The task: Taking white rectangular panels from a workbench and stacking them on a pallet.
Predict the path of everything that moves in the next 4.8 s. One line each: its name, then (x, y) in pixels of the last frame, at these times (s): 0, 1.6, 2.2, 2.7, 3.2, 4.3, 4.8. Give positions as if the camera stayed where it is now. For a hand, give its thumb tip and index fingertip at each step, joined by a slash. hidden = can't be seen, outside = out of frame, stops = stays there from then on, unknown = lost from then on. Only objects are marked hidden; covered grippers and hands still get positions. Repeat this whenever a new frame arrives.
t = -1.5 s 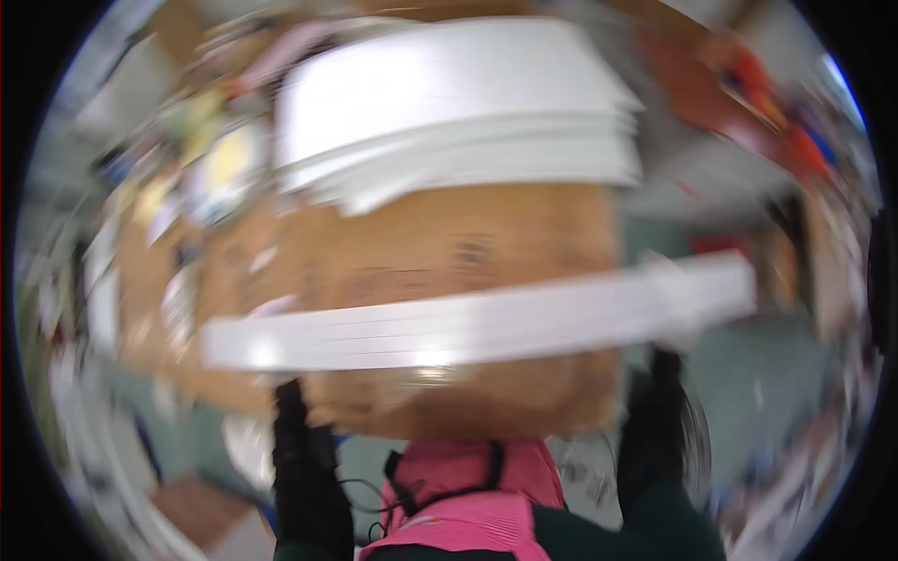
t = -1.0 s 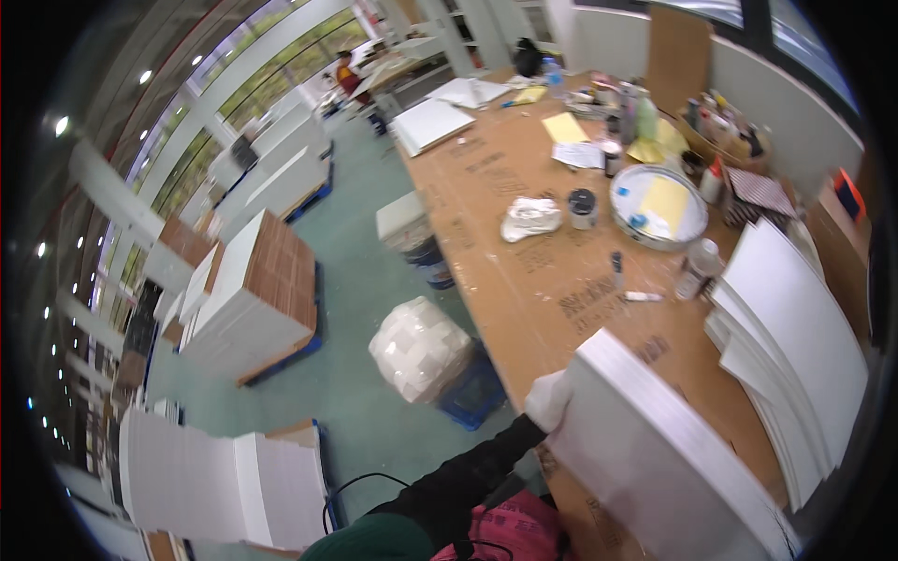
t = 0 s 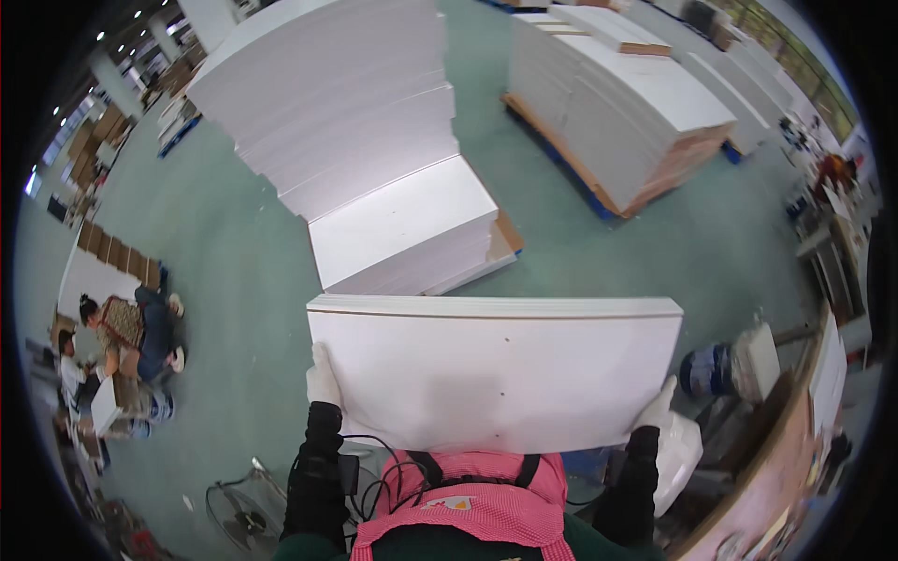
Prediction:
bundle of white rectangular panels: (491, 367) (409, 201) (408, 225) (414, 248) (413, 207) (418, 206) (430, 206)
left hand: (316, 342)/(336, 361) (310, 263)/(307, 282) (312, 319)/(333, 318) (304, 295)/(317, 304) (306, 276)/(313, 296) (298, 274)/(303, 292) (292, 267)/(302, 279)
right hand: (670, 379)/(651, 385) (505, 185)/(518, 209) (538, 228)/(513, 236) (525, 210)/(529, 228) (495, 193)/(505, 212) (491, 192)/(499, 216) (484, 199)/(491, 210)

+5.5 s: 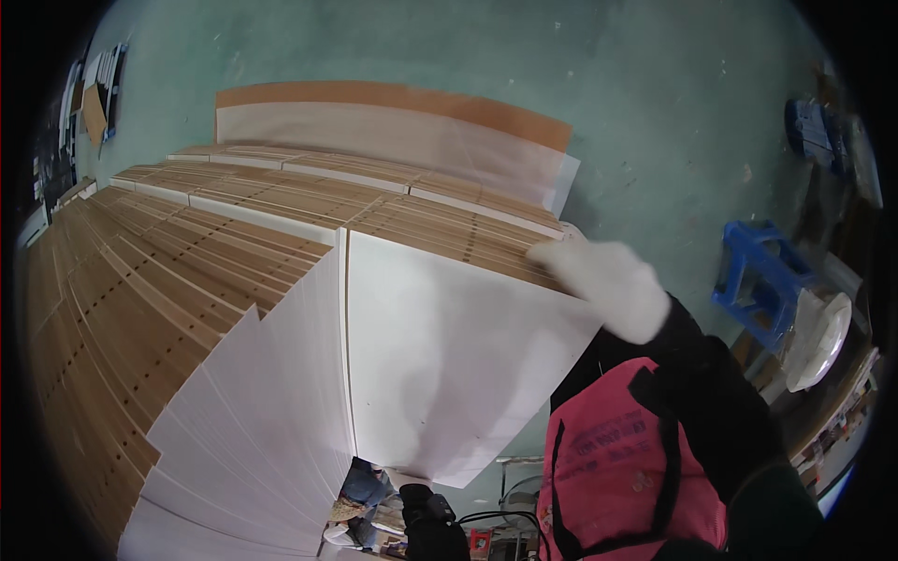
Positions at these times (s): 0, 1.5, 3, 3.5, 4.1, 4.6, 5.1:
bundle of white rectangular panels: (442, 358) (510, 453) stops
left hand: (384, 456)/(397, 441) (397, 457)/(404, 446) (492, 517)/(507, 471) (492, 502)/(520, 459) (489, 500)/(517, 458) (491, 497)/(511, 469) (492, 497)/(515, 461)
right hand: (551, 287)/(559, 261) (608, 404)/(586, 412) (426, 496)/(436, 508) (459, 479)/(458, 493) (470, 481)/(470, 494) (482, 485)/(479, 494) (466, 478)/(467, 493)

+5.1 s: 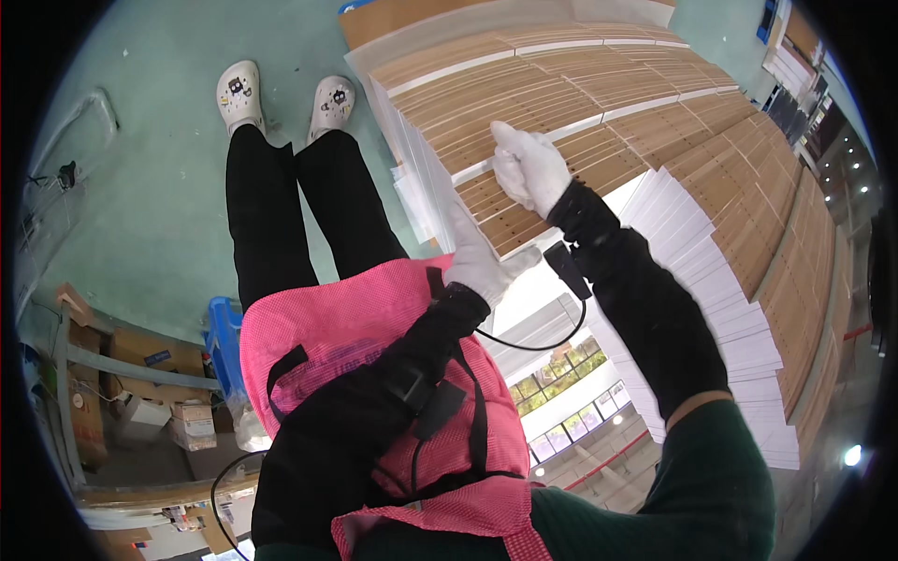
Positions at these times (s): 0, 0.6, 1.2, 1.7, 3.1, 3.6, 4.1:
bundle of white rectangular panels: (536, 292) (527, 245) (495, 225) (496, 221) (557, 253) stops
left hand: (524, 253)/(445, 199) (488, 246)/(476, 194) (506, 247)/(497, 194) (500, 244)/(490, 194) (140, 418)/(158, 425) (178, 469)/(183, 456) (190, 531)/(188, 525)
right hand: (499, 123)/(525, 171) (519, 320)/(499, 327) (509, 322)/(488, 321) (509, 317)/(491, 312) (415, 209)/(407, 217) unknown

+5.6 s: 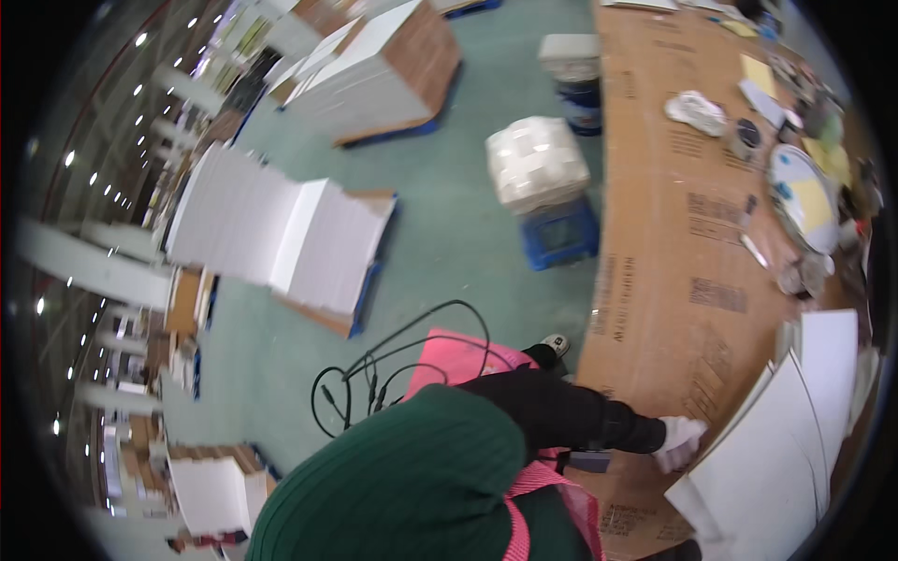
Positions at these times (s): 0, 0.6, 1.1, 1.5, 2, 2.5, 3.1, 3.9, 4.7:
bundle of white rectangular panels: (765, 470) (729, 466) (732, 485) (733, 467) (675, 402) (392, 236) (309, 216) (299, 243) (309, 244)
left hand: (707, 439)/(696, 462) (709, 411)/(691, 406) (682, 388)/(666, 386) (687, 319)/(671, 320) (595, 251)/(591, 254) (310, 259)/(324, 253) (277, 305)/(293, 314) (283, 309)/(296, 318) (293, 307)/(299, 320)
right hand: (742, 465)/(741, 449) (717, 550)/(719, 534) outside outside (726, 510)/(730, 505) (577, 282)/(559, 299) (369, 157)/(384, 176) (333, 182)/(348, 185) (338, 190)/(351, 193)

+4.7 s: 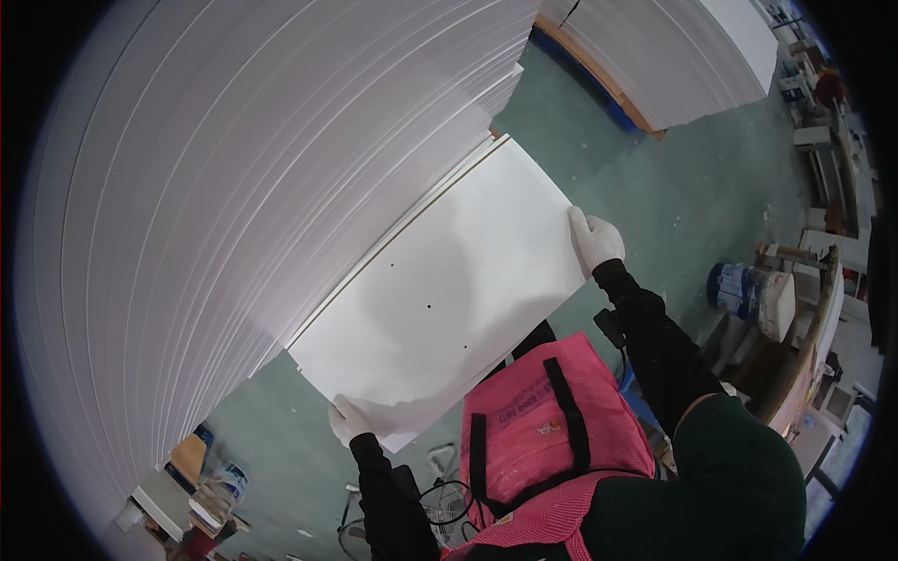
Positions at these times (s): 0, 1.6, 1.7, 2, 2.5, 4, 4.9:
bundle of white rectangular panels: (432, 297) (431, 306) (422, 311) (437, 305) (442, 303) (462, 302) (457, 298)
left hand: (335, 396)/(334, 401) (409, 426)/(397, 415) (402, 428)/(393, 417) (384, 421)/(389, 413) (346, 402)/(362, 400) (333, 407)/(346, 405) (325, 406)/(342, 406)
right hand: (576, 211)/(584, 233) (597, 229)/(595, 241) (591, 228)/(590, 241) (587, 231)/(588, 241) (579, 244)/(591, 232) (601, 252)/(588, 256) (589, 255)/(583, 254)

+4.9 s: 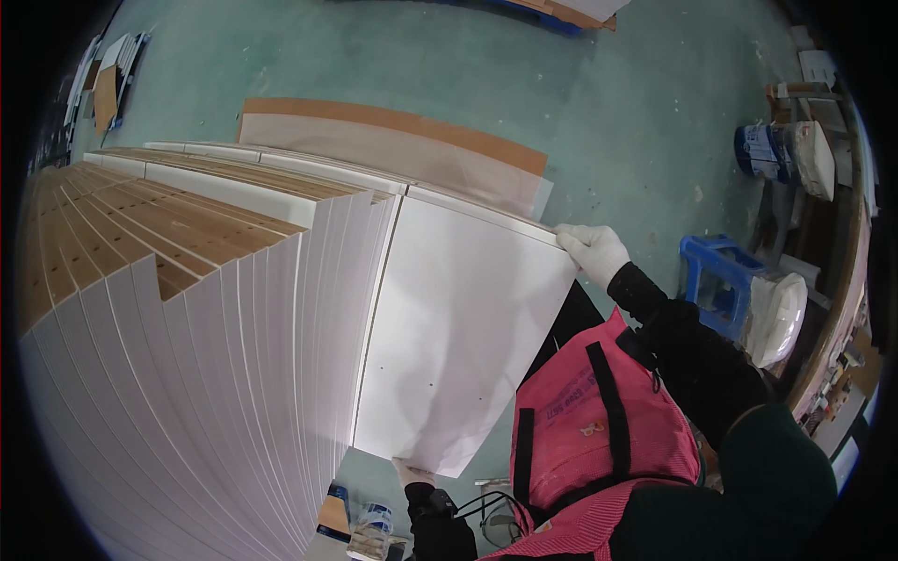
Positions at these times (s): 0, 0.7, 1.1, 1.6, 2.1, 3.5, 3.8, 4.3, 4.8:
bundle of white rectangular panels: (452, 330) (448, 333) (458, 330) (454, 332) (452, 332) (472, 321) (458, 317) (455, 319) (476, 281)
right hand: (563, 237)/(560, 233) (557, 241)/(558, 229) (564, 236)/(565, 227) (565, 237)/(573, 227) (566, 235)/(572, 225) (594, 252)/(562, 260) (599, 254)/(568, 257) (582, 251)/(550, 251) (567, 261)/(569, 260)

